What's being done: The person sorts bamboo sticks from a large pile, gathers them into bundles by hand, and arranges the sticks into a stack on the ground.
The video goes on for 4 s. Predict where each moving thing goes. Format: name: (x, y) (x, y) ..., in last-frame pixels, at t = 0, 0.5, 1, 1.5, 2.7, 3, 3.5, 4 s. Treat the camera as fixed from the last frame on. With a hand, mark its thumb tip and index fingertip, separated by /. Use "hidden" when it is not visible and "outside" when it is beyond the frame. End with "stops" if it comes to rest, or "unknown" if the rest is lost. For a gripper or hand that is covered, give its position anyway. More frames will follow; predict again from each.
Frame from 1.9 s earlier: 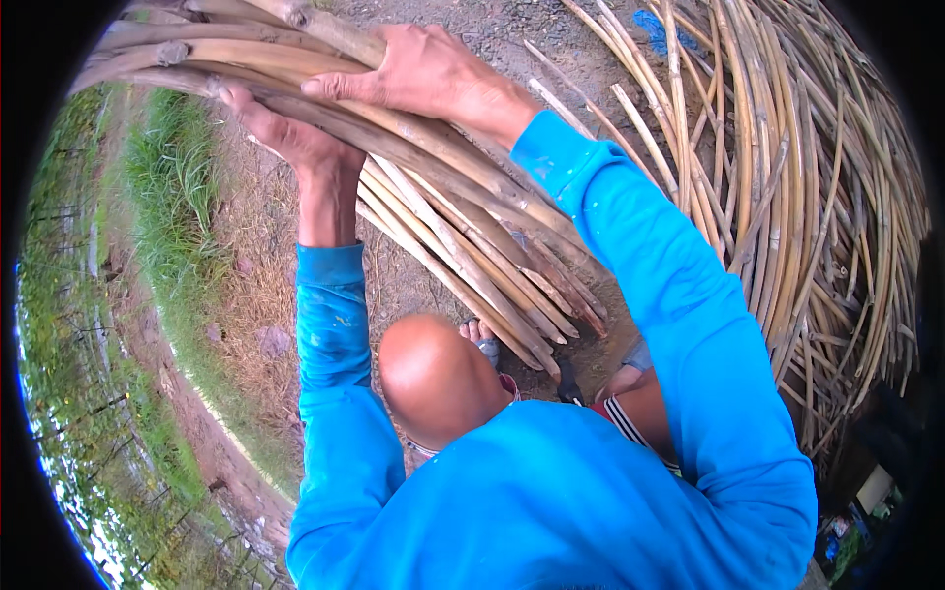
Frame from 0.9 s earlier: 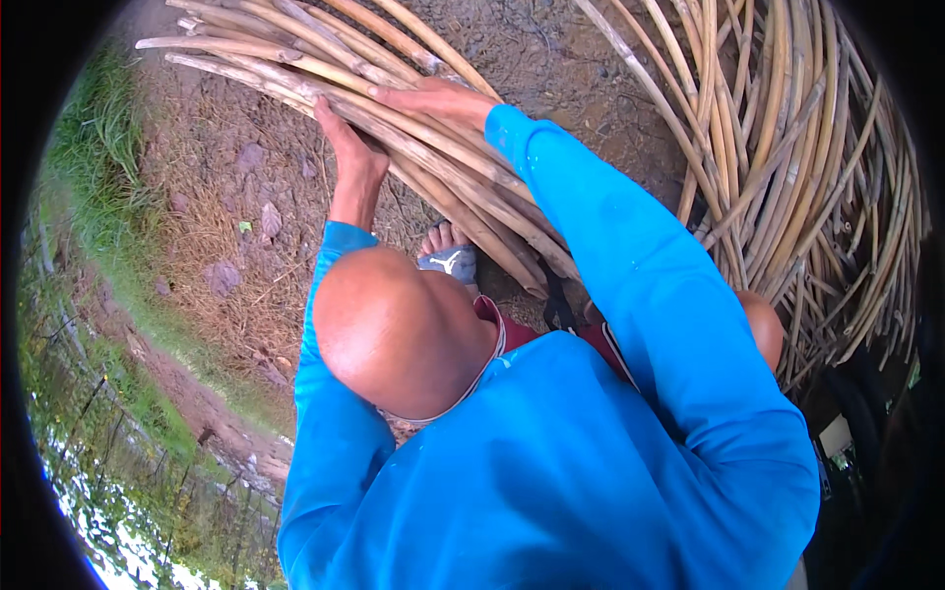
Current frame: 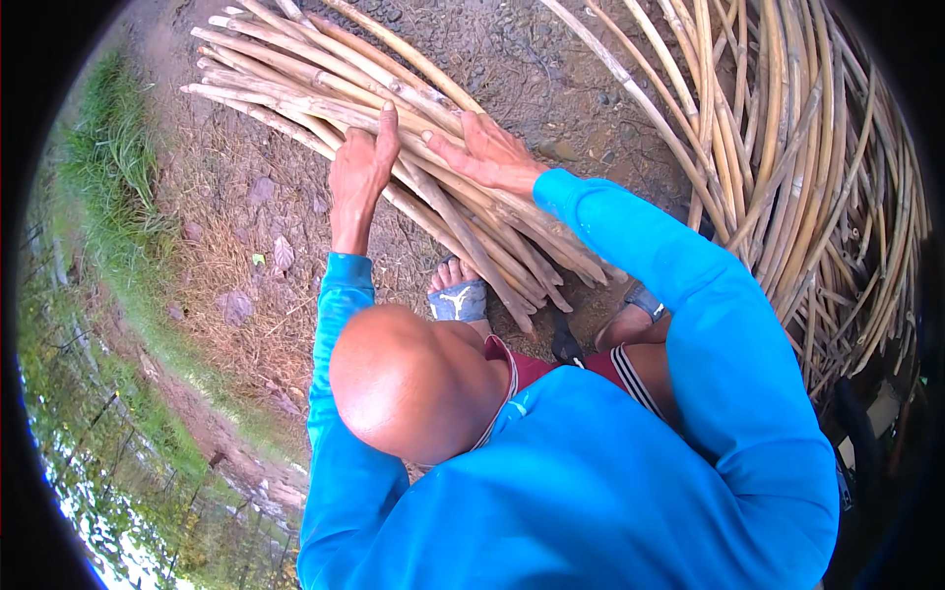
bundle of bamboo sticks: hidden (718, 152) (718, 152) (721, 170) (695, 121) (692, 123) (670, 129) (665, 117)
left hand: (396, 110)/(365, 146) (361, 130)/(344, 141) (323, 138)/(321, 177) (645, 146)/(598, 155) (682, 129)/(700, 165) (663, 126)/(692, 150) (636, 121)/(665, 132) (638, 122)/(665, 134)
right hand: (428, 148)/(467, 128) (418, 177)/(455, 113) (772, 168)/(772, 185) (733, 244)/(743, 236) (725, 157)/(709, 165) (736, 158)/(703, 166) (719, 242)/(727, 249) (702, 128)/(712, 145)

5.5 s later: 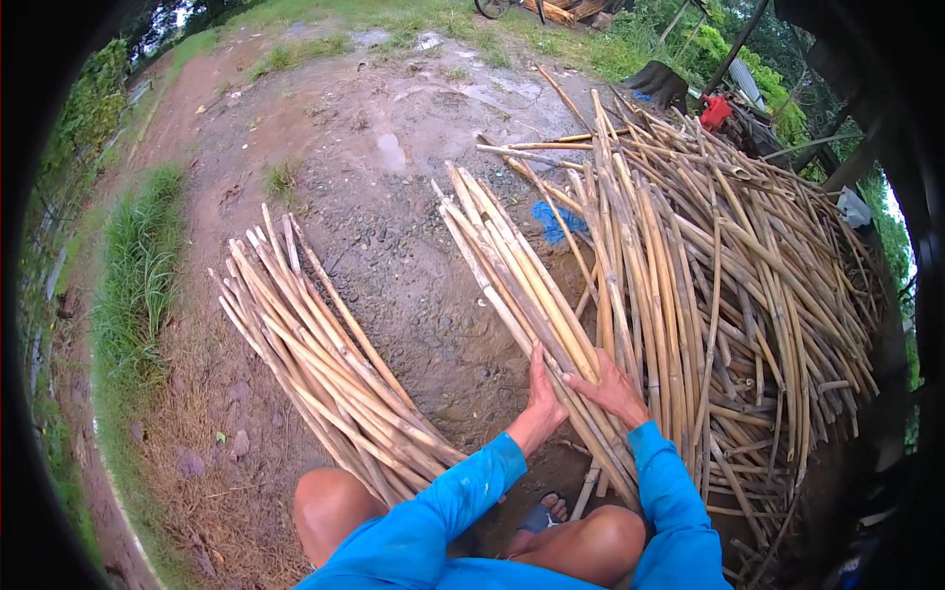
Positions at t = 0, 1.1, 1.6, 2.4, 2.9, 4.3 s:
bundle of bamboo sticks: (549, 324) (333, 33) (471, 117) (396, 192) (402, 235) (375, 368)
right hand: (570, 380)/(592, 357) outside (434, 169)/(476, 128) (362, 224)/(402, 174) (378, 219)/(401, 182) (355, 362)/(396, 336)

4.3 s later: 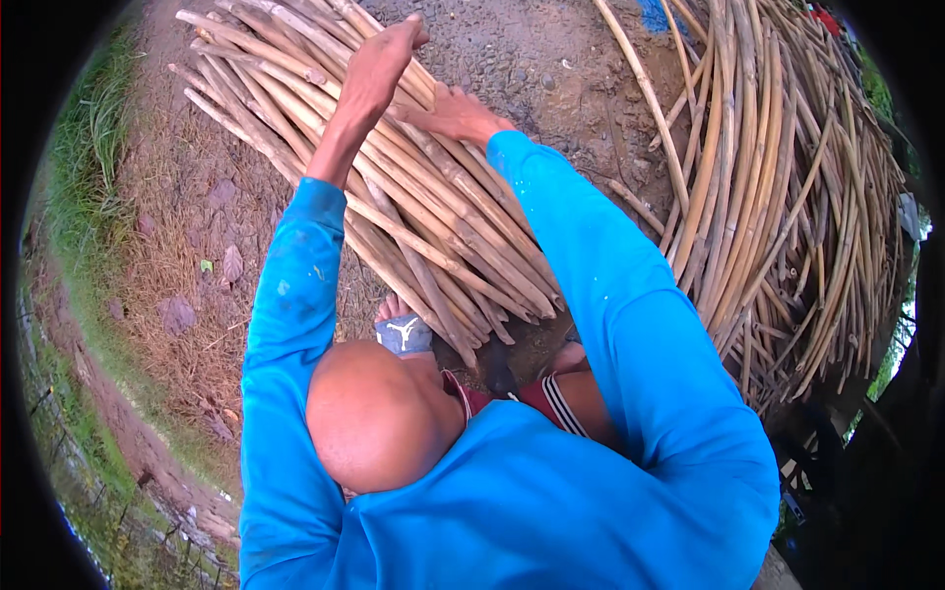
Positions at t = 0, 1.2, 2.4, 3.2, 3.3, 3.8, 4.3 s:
bundle of bamboo sticks: (421, 133) (491, 180) hidden hidden hidden hidden hidden
bundle of thick bamboo sticks: hidden (710, 232) (690, 194) (713, 199) (713, 196) (725, 213) (720, 198)
left hand: (416, 23)/(424, 40) (442, 114)/(432, 104) (675, 152)/(653, 173) (710, 189)/(684, 199) (707, 185)/(681, 197) (714, 183)/(699, 211) (720, 192)/(703, 211)
right hand: (390, 126)/(441, 92) (599, 261)/(573, 270) (670, 266)/(678, 266) (737, 253)/(740, 261) (729, 266)/(732, 272) (728, 315)/(728, 320) (749, 237)/(733, 224)

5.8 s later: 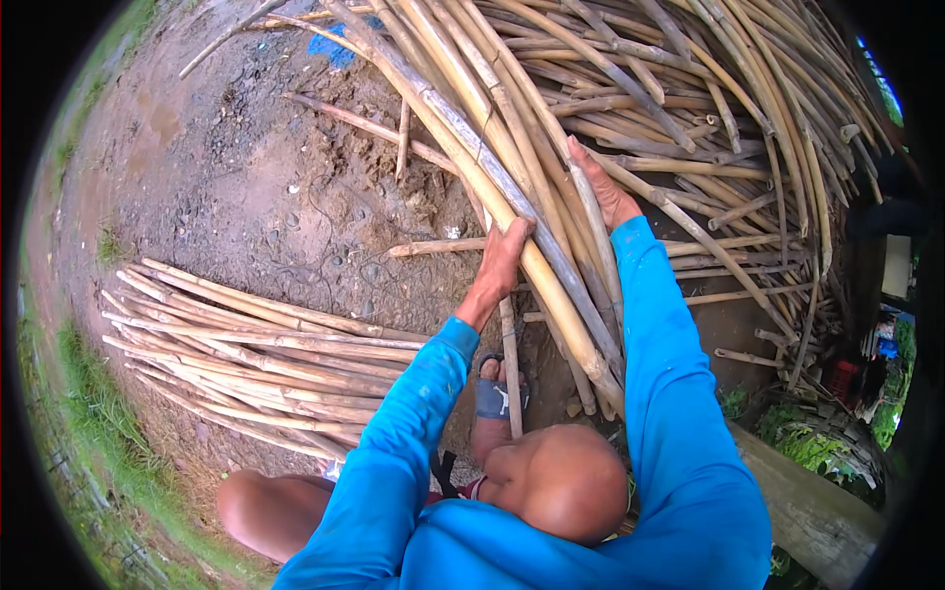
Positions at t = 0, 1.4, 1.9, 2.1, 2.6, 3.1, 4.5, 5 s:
bundle of thick bamboo sticks: (524, 177) (355, 23) (52, 254) (87, 198) (145, 174) (112, 162) (54, 302) (74, 203)
right hand: (575, 144)/(540, 160) (224, 83)/(273, 28) unknown

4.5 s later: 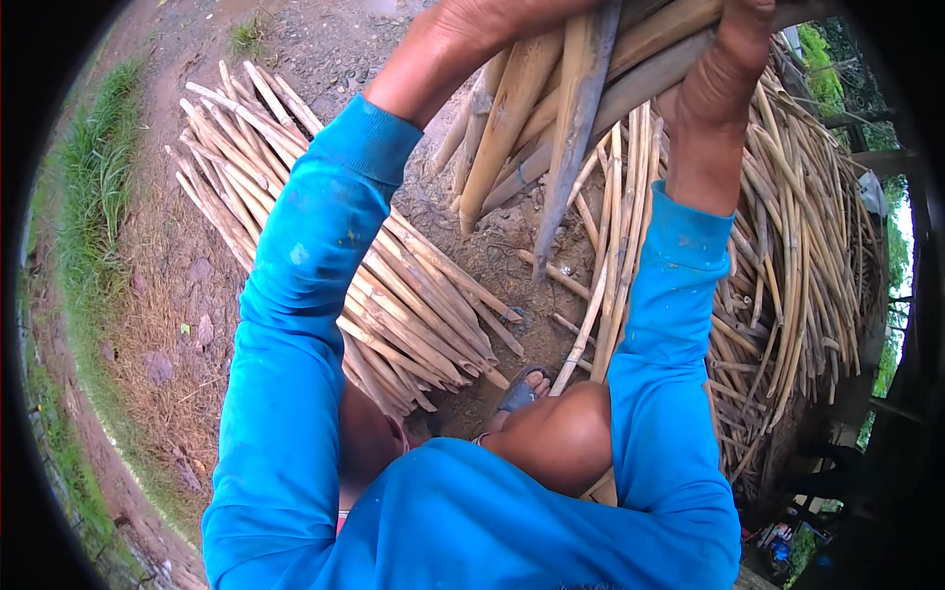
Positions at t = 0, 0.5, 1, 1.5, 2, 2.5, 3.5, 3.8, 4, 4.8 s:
bundle of thick bamboo sticks: (605, 52) (688, 92) (586, 74) (275, 126) (290, 173) (311, 223) (308, 248) (318, 244) (320, 247) (328, 240)
left hand: outside (681, 120)/outside (571, 21)/outside (215, 47)/outside (242, 167)/(278, 137) (263, 179)/(276, 189) (256, 202)/(235, 197) (250, 221)/(237, 211) (215, 257)/(216, 251) (259, 240)/(257, 237)

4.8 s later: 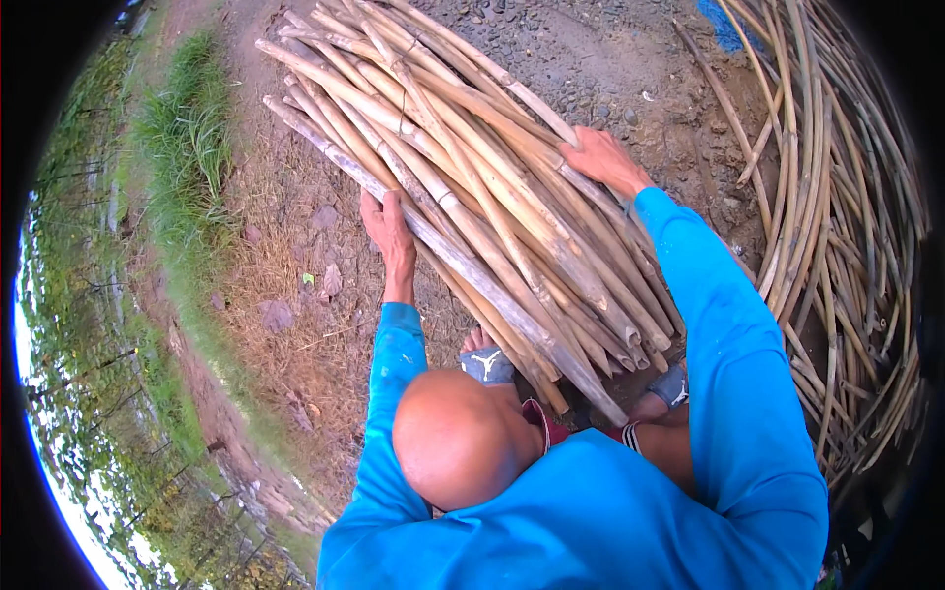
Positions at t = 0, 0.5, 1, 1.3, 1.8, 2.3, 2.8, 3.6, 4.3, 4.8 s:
bundle of thick bamboo sticks: (480, 192) (469, 198) (478, 211) (469, 194) (487, 189) (493, 184) (490, 182) (551, 185) stops
left hand: (393, 191)/(389, 186) (362, 201)/(360, 195) (401, 174)/(375, 163) (380, 182)/(367, 179) (416, 146)/(371, 141) (429, 155)/(387, 148) (426, 163)/(390, 159) (381, 122)/(398, 112) (762, 211)/(750, 227) (790, 224)/(771, 237)
right hand: (560, 148)/(577, 143) (541, 154)/(564, 168) (556, 149)/(551, 149) (553, 146)/(549, 149) (553, 149)/(564, 151) (577, 136)/(588, 142) (570, 126)/(570, 129) (642, 110)/(657, 107) (805, 260)/(786, 260) (805, 279)/(808, 285)

